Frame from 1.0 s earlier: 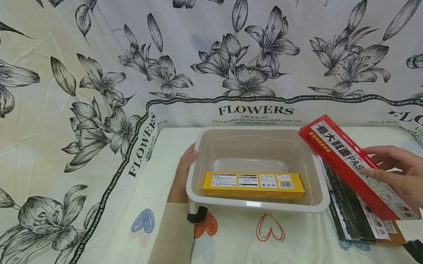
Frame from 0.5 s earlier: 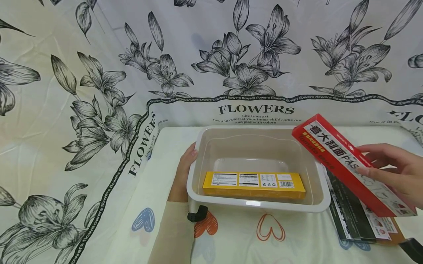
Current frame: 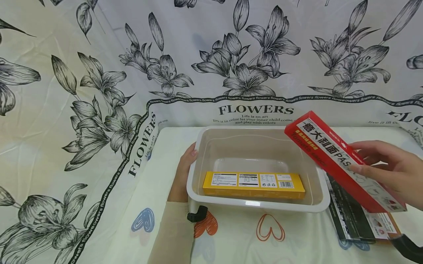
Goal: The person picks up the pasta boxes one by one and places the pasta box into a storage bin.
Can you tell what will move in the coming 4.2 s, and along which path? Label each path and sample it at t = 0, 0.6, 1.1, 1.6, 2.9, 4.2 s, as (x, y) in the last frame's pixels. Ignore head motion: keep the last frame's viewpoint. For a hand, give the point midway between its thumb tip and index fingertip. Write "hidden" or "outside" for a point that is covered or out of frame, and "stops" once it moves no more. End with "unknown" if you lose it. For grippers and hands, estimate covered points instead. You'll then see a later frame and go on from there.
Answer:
red pasta box: (342, 161) (334, 155) (324, 148) (317, 143) (299, 133) (265, 138)
right hand: (347, 156) (341, 151) (333, 145) (328, 140) (313, 132) (275, 134)

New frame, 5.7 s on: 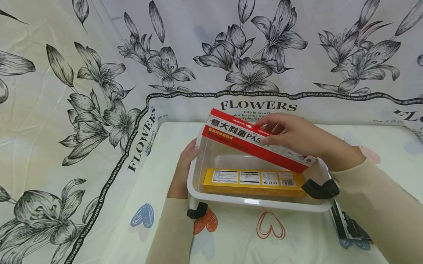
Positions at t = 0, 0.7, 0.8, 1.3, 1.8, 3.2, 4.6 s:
red pasta box: (256, 141) (252, 146) (252, 148) (253, 152) (252, 155) (252, 162) (252, 162)
right hand: (253, 134) (247, 140) (247, 142) (245, 148) (244, 153) (244, 153) (251, 136)

